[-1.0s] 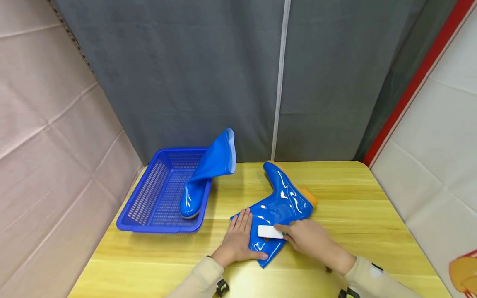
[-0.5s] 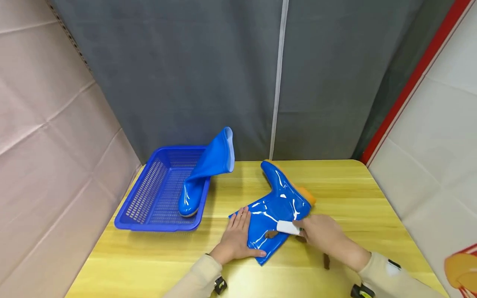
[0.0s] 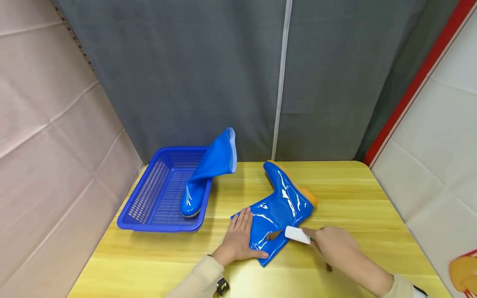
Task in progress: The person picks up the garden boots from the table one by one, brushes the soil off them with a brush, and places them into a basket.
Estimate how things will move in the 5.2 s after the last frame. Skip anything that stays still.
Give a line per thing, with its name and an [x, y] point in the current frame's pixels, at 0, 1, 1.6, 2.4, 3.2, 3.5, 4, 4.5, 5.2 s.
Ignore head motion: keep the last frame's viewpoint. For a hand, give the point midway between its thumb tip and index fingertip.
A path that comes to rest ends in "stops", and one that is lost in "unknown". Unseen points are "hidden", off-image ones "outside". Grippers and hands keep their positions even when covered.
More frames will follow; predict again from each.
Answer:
white brush with green grip: [300, 236] [279, 230] [298, 230] [299, 226] [286, 235] [298, 245] [296, 225] [272, 221] [272, 232]
right hand: [307, 241] [288, 233] [304, 234] [307, 232] [291, 234] [305, 245] [303, 228] [277, 219] [275, 228]

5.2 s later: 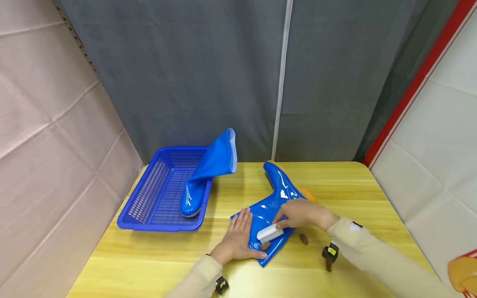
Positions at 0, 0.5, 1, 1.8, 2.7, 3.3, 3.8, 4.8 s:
white brush with green grip: [272, 232] [280, 223] [272, 242] [300, 246] [296, 241] [305, 232] [313, 226] [315, 229]
right hand: [275, 228] [282, 224] [277, 244] [307, 249] [305, 244] [315, 236] [324, 232] [325, 233]

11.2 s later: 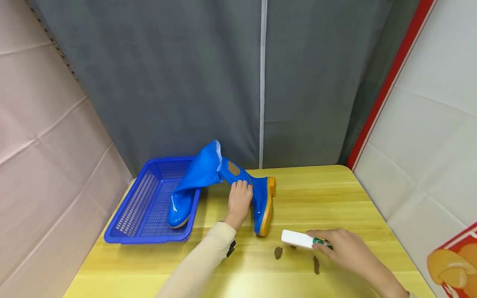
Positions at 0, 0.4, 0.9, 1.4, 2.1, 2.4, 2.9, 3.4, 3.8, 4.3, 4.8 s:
blue rubber boot with orange sole: [255, 190] [266, 182] [279, 203] [280, 204] [277, 206] [277, 206] [277, 207] [278, 208] [277, 209] [277, 208] hidden
white brush with green grip: [300, 239] [299, 237] [303, 236] [305, 233] [299, 230] [294, 223] [279, 222] [277, 222] [278, 200] [279, 206] [281, 212]
left hand: [248, 191] [265, 181] [275, 213] [279, 215] [250, 216] stops
right hand: [311, 243] [310, 241] [313, 240] [315, 237] [309, 235] [302, 230] [287, 226] [284, 226] [286, 207] [285, 211] [288, 221]

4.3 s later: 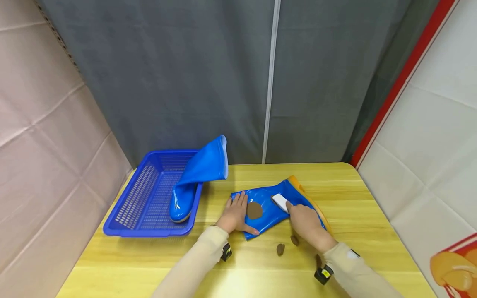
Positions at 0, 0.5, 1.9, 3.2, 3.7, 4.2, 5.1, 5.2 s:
right hand: [289, 208] [292, 219] [289, 215] [283, 213] [290, 212] [288, 207] [295, 210] [294, 208]

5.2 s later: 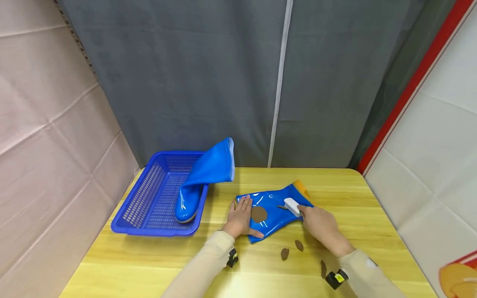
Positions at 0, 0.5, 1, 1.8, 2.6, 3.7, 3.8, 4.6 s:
white brush with green grip: [294, 207] [286, 211] [281, 216] [287, 213] [295, 213] [291, 229] [290, 230] [289, 198]
right hand: [299, 213] [292, 213] [287, 220] [292, 217] [303, 216] [299, 232] [298, 233] [294, 201]

